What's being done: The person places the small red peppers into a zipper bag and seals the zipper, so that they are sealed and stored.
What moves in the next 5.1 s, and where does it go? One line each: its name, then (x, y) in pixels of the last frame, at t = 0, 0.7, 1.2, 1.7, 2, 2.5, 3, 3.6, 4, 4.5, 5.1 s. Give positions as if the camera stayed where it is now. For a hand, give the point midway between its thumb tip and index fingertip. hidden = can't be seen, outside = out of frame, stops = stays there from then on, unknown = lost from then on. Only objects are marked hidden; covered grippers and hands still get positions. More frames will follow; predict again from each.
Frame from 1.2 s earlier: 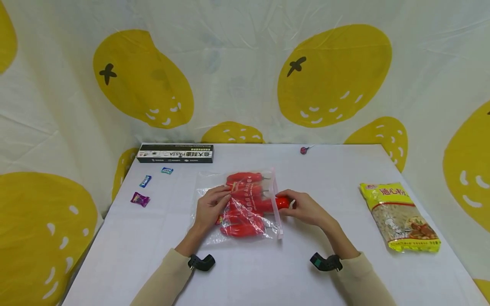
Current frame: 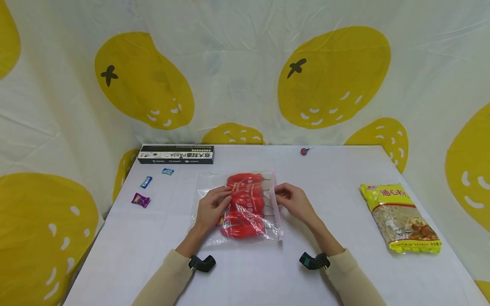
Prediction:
clear zipper bag with red print: (240, 208) (239, 209) (237, 209) (237, 206) (247, 196) (262, 181) (265, 188) (261, 187) (261, 192) (260, 194) (256, 193)
left hand: (234, 196) (257, 210) (284, 249) (276, 239) (264, 217) (223, 167) (217, 165) (227, 164) (233, 166) (228, 169) (207, 160)
right hand: (278, 195) (279, 174) (277, 176) (288, 180) (299, 177) (322, 165) (328, 165) (289, 164) (238, 168) (232, 173) (297, 172)

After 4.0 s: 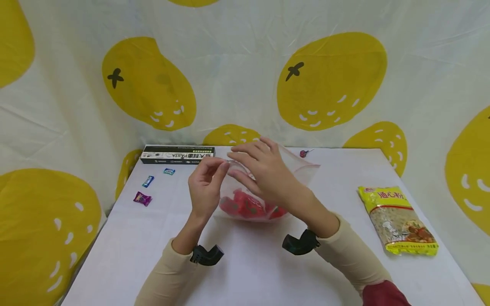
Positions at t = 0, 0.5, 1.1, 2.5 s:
left hand: (231, 164) (225, 166) (206, 158) (219, 209)
right hand: (235, 165) (229, 171) (292, 170) (313, 212)

